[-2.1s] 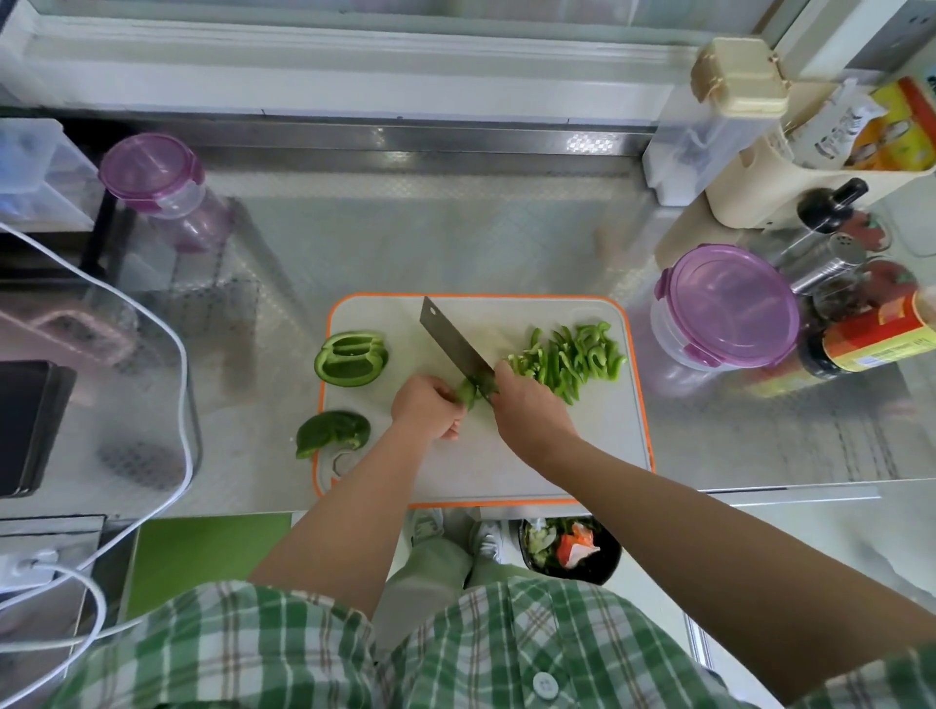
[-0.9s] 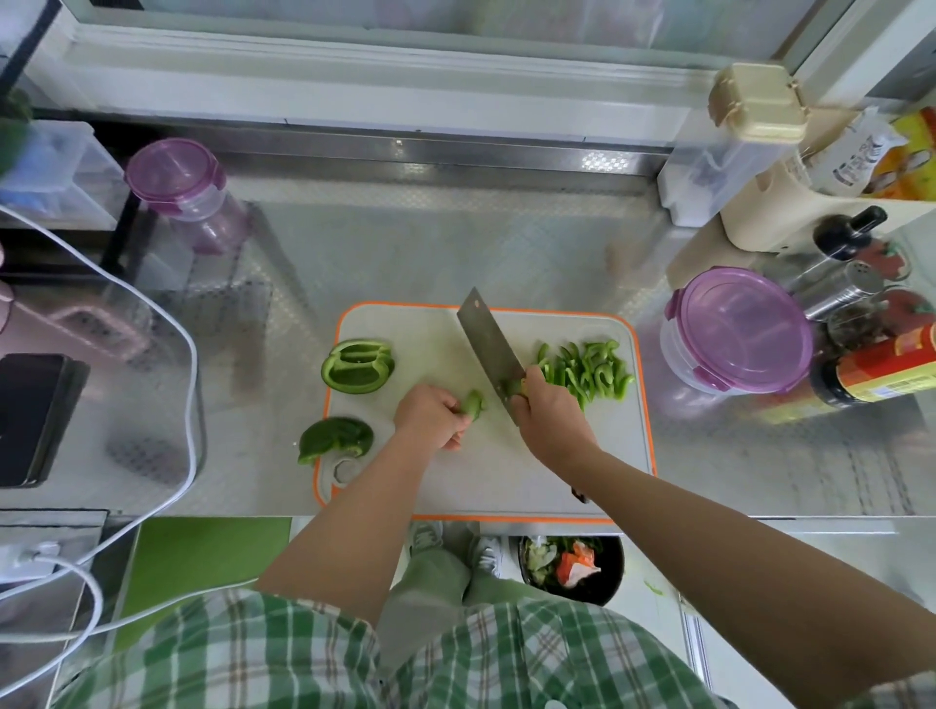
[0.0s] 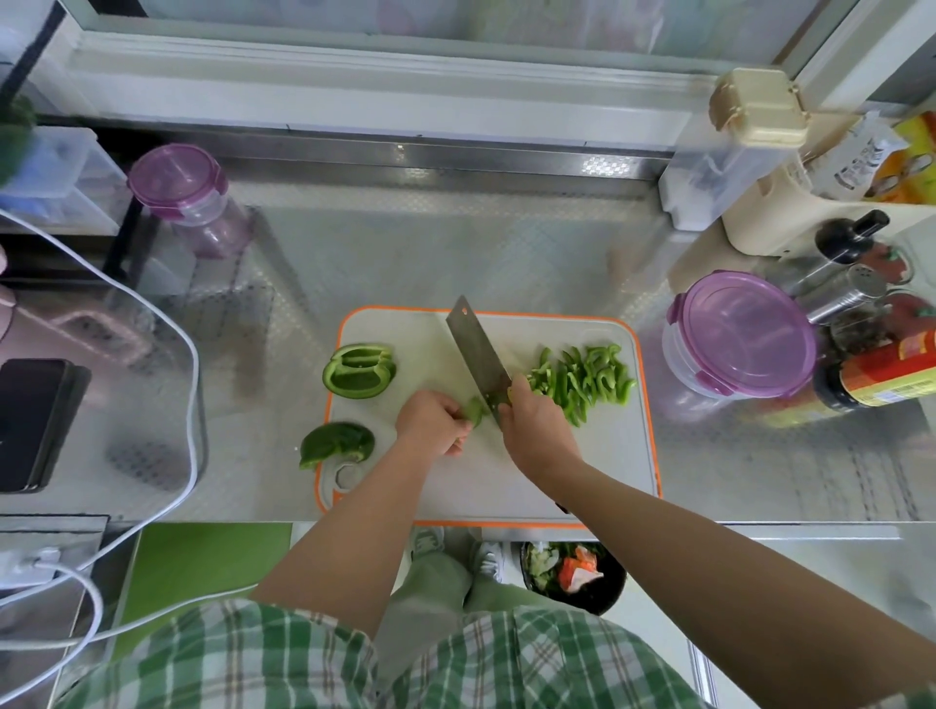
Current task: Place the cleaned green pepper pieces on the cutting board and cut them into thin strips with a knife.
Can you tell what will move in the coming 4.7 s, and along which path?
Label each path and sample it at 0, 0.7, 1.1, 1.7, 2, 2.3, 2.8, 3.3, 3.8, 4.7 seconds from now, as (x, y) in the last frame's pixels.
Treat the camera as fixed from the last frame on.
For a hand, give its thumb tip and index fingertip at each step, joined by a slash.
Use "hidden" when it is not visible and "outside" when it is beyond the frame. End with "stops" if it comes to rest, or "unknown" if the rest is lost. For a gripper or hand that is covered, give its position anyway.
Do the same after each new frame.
cleaver knife: (480, 352) (466, 365) (479, 348) (471, 367) (462, 362) (471, 355) (459, 362) (467, 364) (469, 362) (456, 363)

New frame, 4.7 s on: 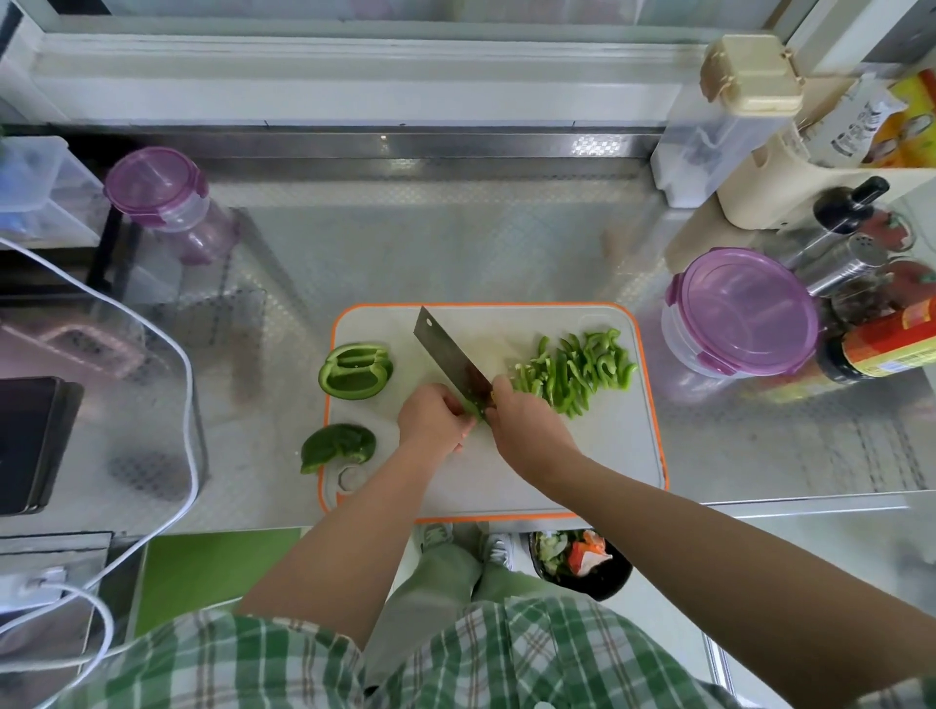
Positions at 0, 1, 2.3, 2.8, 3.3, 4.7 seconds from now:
cleaver knife: (453, 358) (462, 354) (481, 338) (468, 354) (473, 344) (469, 345)
left hand: (472, 418)/(461, 419) (470, 409)/(452, 399) (471, 406)/(460, 398) (478, 400)/(468, 395) (484, 401)/(467, 395) (473, 403)/(476, 400)
right hand: (494, 407)/(501, 406) (499, 405)/(505, 405) (512, 391)/(523, 391) (518, 403)/(511, 399) (510, 393)/(516, 391) (505, 397)/(508, 396)

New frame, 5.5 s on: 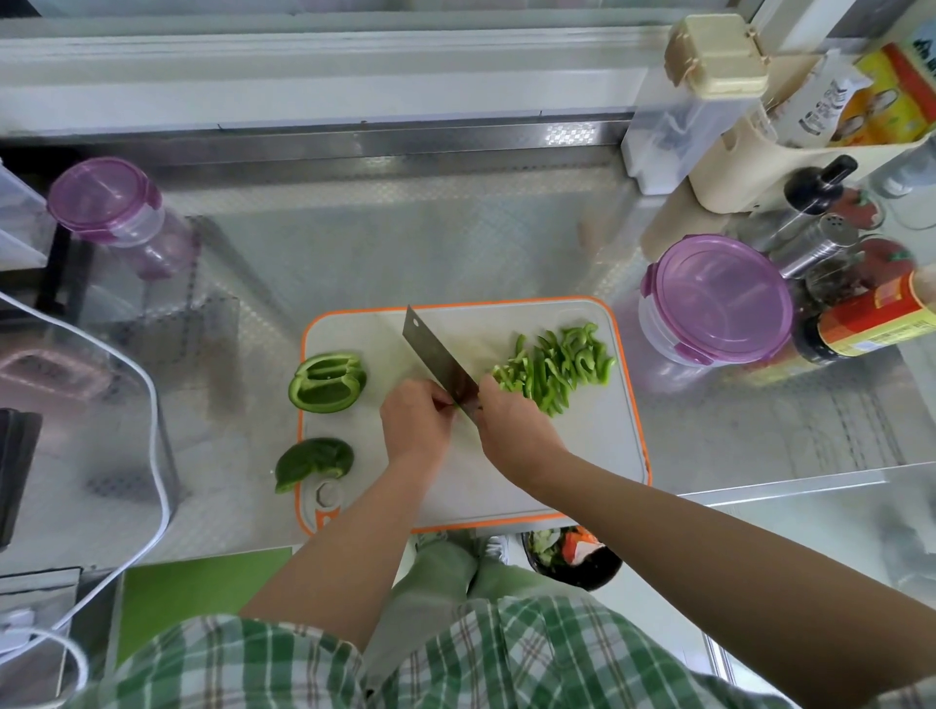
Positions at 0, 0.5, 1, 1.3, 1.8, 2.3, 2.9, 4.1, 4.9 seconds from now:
cleaver knife: (440, 358) (438, 349) (452, 368) (497, 351) (467, 381) (467, 375) (503, 346) (494, 359) (488, 362)
dark green pepper wedge: (313, 460) (313, 460) (313, 460) (313, 460) (318, 456) (375, 441) (473, 395) stops
left hand: (450, 405)/(455, 402) (454, 402)/(460, 398) (427, 389)/(432, 393) (408, 417)/(409, 416) (316, 474)/(256, 450) (375, 452)/(348, 448) (465, 414)/(454, 383) (472, 419)/(450, 401) (476, 401)/(469, 391)
right hand: (482, 404)/(487, 405) (483, 396)/(482, 393) (484, 413)/(494, 414) (528, 400)/(533, 393) (507, 417)/(515, 418) (496, 417)/(505, 421) (522, 400)/(527, 402) (525, 406)/(530, 407) (526, 416)/(523, 414)

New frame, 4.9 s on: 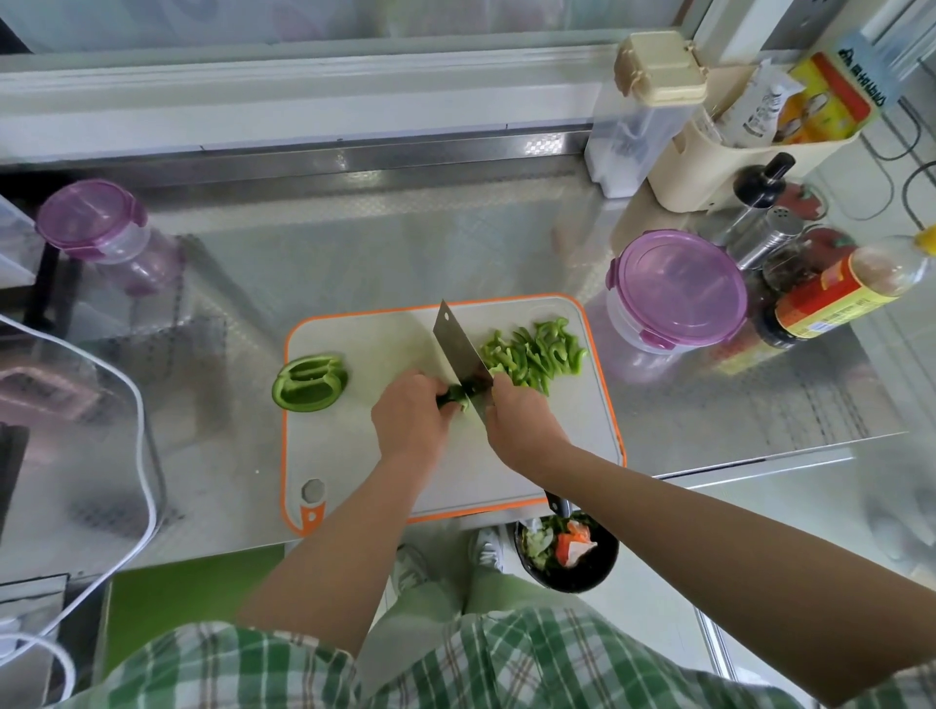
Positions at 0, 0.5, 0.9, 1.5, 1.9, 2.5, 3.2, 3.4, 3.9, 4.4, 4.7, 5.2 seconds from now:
cleaver knife: (462, 355) (470, 335) (459, 355) (446, 345) (450, 345) (456, 348) (453, 357) (448, 351) (456, 336) (444, 360) (438, 356) (431, 361)
dark green pepper wedge: (450, 396) (448, 402) (448, 402) (449, 401) (448, 403) (450, 401) (444, 402) (445, 401) (425, 388) (420, 390) (439, 409) (446, 407)
left hand: (454, 394)/(447, 386) (452, 405)/(438, 393) (451, 405)/(441, 388) (451, 408)/(444, 390) (453, 404)/(445, 389) (450, 402)/(444, 388) (447, 402)/(442, 384) (447, 401)/(444, 386) (427, 384)/(426, 392) (434, 400)/(406, 382) (417, 396)/(401, 395) (425, 398)/(401, 395)
right hand: (502, 405)/(497, 402) (493, 384)/(497, 381) (493, 399)/(497, 400) (483, 399)/(482, 397) (483, 393)/(492, 394) (487, 397)/(497, 398) (489, 405)/(495, 405) (480, 401)/(487, 403) (486, 384)/(494, 383) (485, 402)/(487, 402) (474, 399)/(482, 398) (483, 410)/(475, 403)

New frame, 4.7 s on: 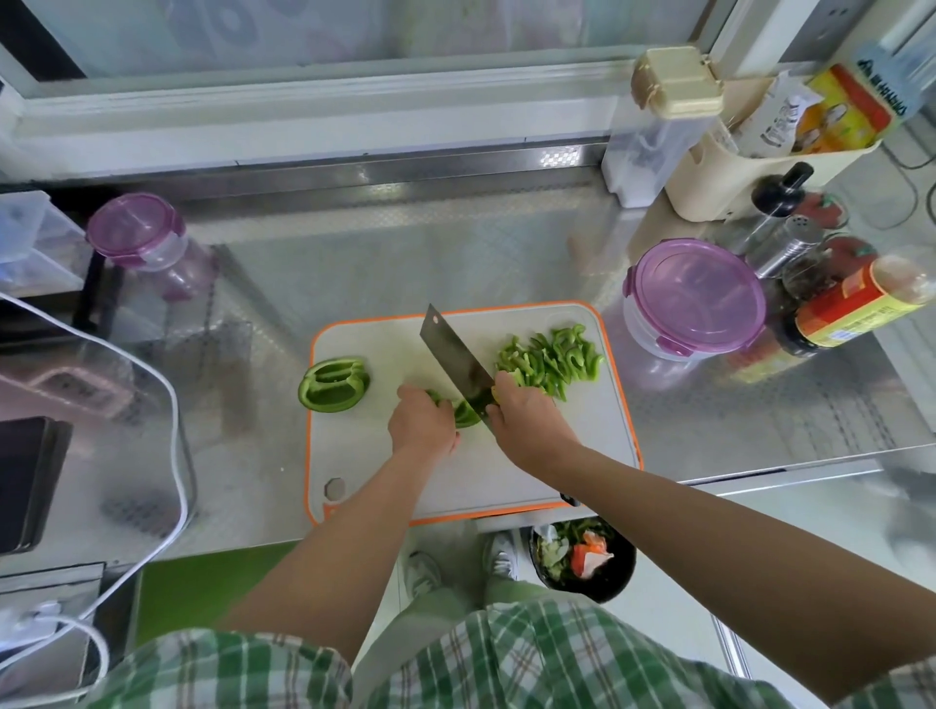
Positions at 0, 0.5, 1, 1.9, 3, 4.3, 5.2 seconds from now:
cleaver knife: (458, 360) (451, 365) (452, 350) (455, 355) (451, 365) (433, 367) (442, 365)
right hand: (493, 402)/(500, 401) (501, 414)/(493, 406) (489, 392)/(494, 390) (489, 395)/(495, 394) (487, 405)/(492, 404) (482, 412)/(477, 406) (486, 409)/(487, 407)

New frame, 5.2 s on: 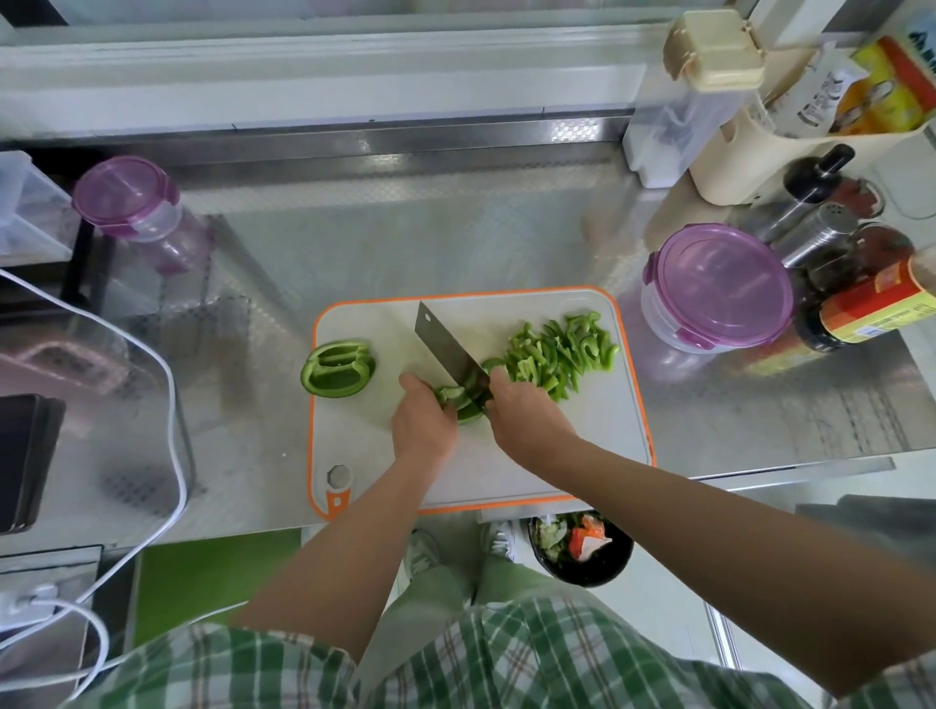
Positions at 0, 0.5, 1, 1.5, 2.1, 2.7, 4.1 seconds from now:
cleaver knife: (452, 352) (463, 332) (447, 349) (466, 327) (458, 348) (447, 344) (450, 340)
right hand: (496, 399)/(498, 397) (493, 380)/(500, 379) (502, 394)/(495, 388) (500, 377)/(506, 376) (498, 390)/(504, 387) (498, 393)/(494, 389) (496, 391)/(495, 385)

